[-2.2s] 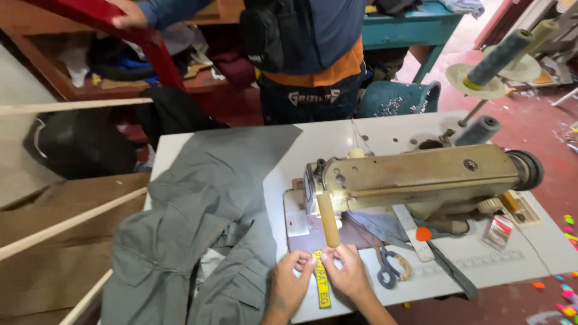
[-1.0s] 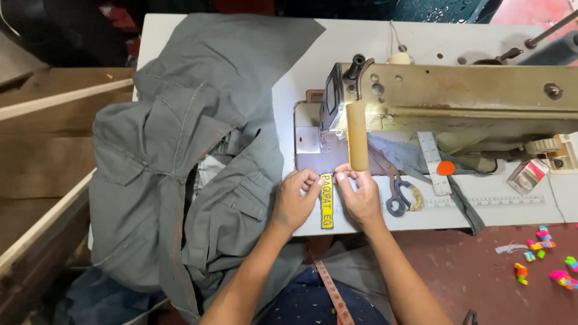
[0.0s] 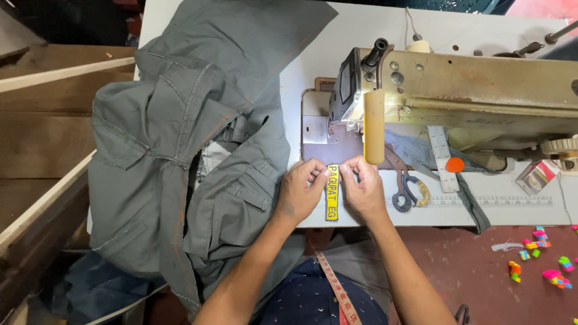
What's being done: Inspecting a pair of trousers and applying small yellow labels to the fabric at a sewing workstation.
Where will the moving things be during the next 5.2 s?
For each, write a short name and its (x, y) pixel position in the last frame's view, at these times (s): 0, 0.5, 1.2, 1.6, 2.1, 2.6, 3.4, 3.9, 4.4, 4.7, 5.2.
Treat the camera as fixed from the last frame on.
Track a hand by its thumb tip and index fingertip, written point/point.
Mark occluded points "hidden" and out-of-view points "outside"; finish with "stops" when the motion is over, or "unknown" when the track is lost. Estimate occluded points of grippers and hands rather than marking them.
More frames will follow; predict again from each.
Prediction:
yellow name label: (332, 192) (331, 189) (336, 181) (337, 179) (340, 175) (338, 175) (340, 173) (341, 174) (346, 167) stops
left hand: (328, 171)/(325, 176) (325, 168)/(323, 174) (328, 169)/(324, 177) (323, 168)/(319, 174) (315, 166)/(314, 164) (329, 170)/(325, 175) (333, 173)/(329, 175) (322, 172)/(320, 176) (337, 180)/(333, 178) (331, 173)/(329, 179) (330, 175)/(327, 170)

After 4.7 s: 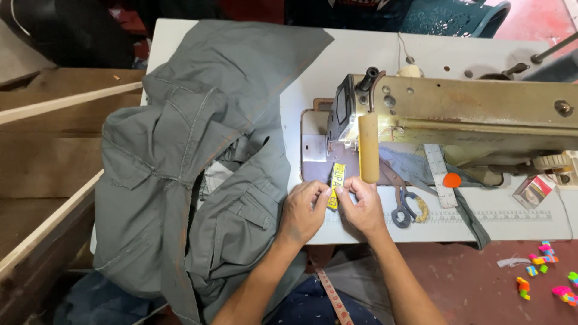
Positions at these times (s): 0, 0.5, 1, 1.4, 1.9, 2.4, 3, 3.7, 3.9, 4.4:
yellow name label: (336, 185) (339, 185) (338, 185) (332, 192) (334, 196) (339, 206) (340, 217) stops
left hand: (329, 190)/(327, 196) (328, 192)/(325, 187) (332, 194)/(329, 194) (329, 189)/(327, 191) (318, 184)/(314, 198) (327, 215)/(332, 201) (338, 246)/(334, 214) (344, 253)/(344, 222) stops
right hand: (337, 188)/(340, 193) (341, 186)/(341, 193) (340, 186)/(341, 194) (334, 195)/(339, 201) (337, 203)/(344, 202) (354, 243)/(352, 224) (357, 252)/(361, 231) (353, 251)/(355, 227) (353, 224)/(353, 215) (345, 201)/(348, 203)

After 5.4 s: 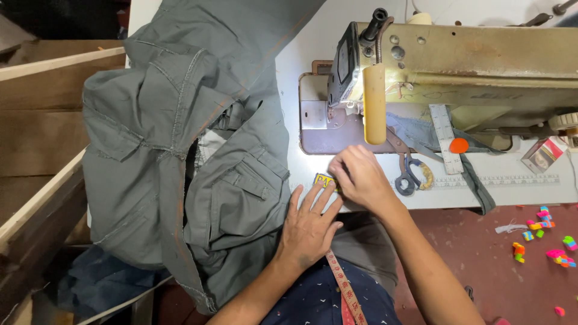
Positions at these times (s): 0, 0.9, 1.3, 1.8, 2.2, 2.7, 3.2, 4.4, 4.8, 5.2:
yellow name label: (329, 183) (340, 191) (381, 190) outside (573, 129) (565, 128) (574, 141) hidden hidden hidden
large tailor's scissors: (403, 152) (403, 152) (403, 152) (403, 152) (403, 152) (403, 152) (403, 152) (403, 152) (403, 152) (380, 142)
grey-green trousers: (191, 133) (191, 133) (191, 133) (191, 133) (191, 133) (191, 133) (191, 133) (200, 147) (193, 146) (192, 145)
left hand: (343, 221)/(342, 198) (325, 188)/(326, 175) (331, 186)/(323, 165) (331, 177)/(323, 167) (322, 178)/(318, 166) (323, 178)/(319, 166) (345, 220)/(345, 211) (234, 163)/(233, 161) (226, 185)/(231, 142) (228, 165)/(221, 157)
right hand: (332, 170)/(337, 169) (344, 199)/(347, 189) (393, 197)/(395, 194) outside outside (577, 144)/(577, 142) (554, 201)/(551, 195) (286, 178)/(290, 180) (351, 147)/(362, 137) (378, 143)/(389, 138)

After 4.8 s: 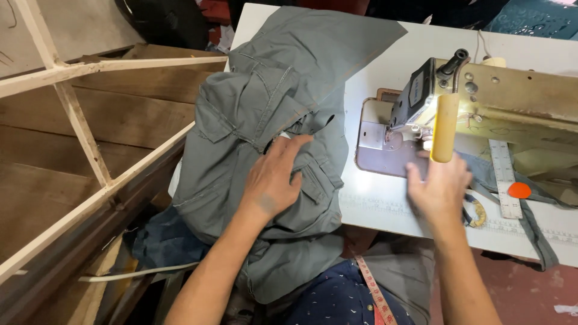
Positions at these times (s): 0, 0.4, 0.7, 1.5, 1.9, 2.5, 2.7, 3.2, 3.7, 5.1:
large tailor's scissors: (468, 206) (439, 170) (438, 176) (329, 189) (331, 193) (333, 193) (328, 193) (324, 192) (329, 196) (341, 194)
grey-green trousers: (271, 140) (268, 139) (268, 142) (262, 151) (262, 152) (262, 152) (262, 154) (261, 155) stops
left hand: (297, 175)/(309, 139) (301, 159)/(297, 151) (305, 161)/(297, 148) (299, 176)/(302, 167) (302, 179)/(304, 169) (300, 183)/(303, 175) (298, 185)/(301, 176) (297, 190)/(298, 179) (291, 194)/(294, 180) (301, 194)/(303, 179)
right hand: (409, 168)/(422, 160) (435, 171)/(448, 168) (440, 190)/(441, 187) (330, 184)/(332, 196) (326, 185)/(329, 191) (322, 183)/(326, 188) (317, 182)/(321, 187) (315, 187)/(321, 188) (315, 191)/(321, 190) (325, 183)/(330, 183)

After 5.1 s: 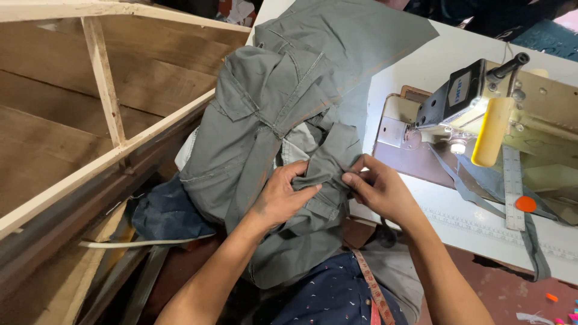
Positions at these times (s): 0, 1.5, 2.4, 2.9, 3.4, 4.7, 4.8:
large tailor's scissors: (365, 187) (368, 181) (369, 175) (370, 176) (373, 179) (382, 176) (379, 174)
left hand: (324, 183)/(327, 167) (329, 179)/(326, 165) (336, 180)/(336, 163) (339, 181)/(340, 161) (329, 179)/(335, 160) (332, 181)/(339, 163) (332, 182)/(341, 163)
right hand: (347, 174)/(351, 175) (348, 172)/(354, 173) (347, 167)/(354, 167) (349, 167)/(356, 171) (347, 171)/(356, 173) (356, 169)/(363, 170) (354, 170)/(361, 172)

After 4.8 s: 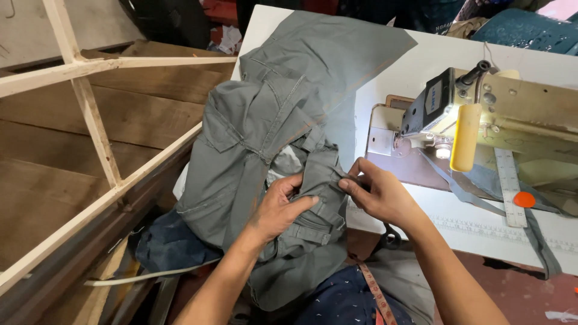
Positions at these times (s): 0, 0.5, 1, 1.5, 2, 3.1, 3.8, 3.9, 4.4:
large tailor's scissors: (363, 188) (368, 181) (415, 194) (433, 178) (456, 207) stops
left hand: (320, 198)/(327, 179) (316, 200)/(324, 184) (293, 184)/(288, 193) (303, 176)/(316, 174) (325, 166)/(330, 161) (308, 180)/(311, 165) (306, 185)/(305, 165) (304, 187)/(301, 173) (326, 181)/(329, 175)
right hand: (343, 184)/(350, 185) (343, 178)/(351, 179) (403, 186)/(416, 189) (423, 177)/(435, 175) (366, 203)/(370, 216) (361, 211)/(363, 213) (325, 198)/(322, 187) (329, 190)/(321, 178) (353, 189)/(345, 172)

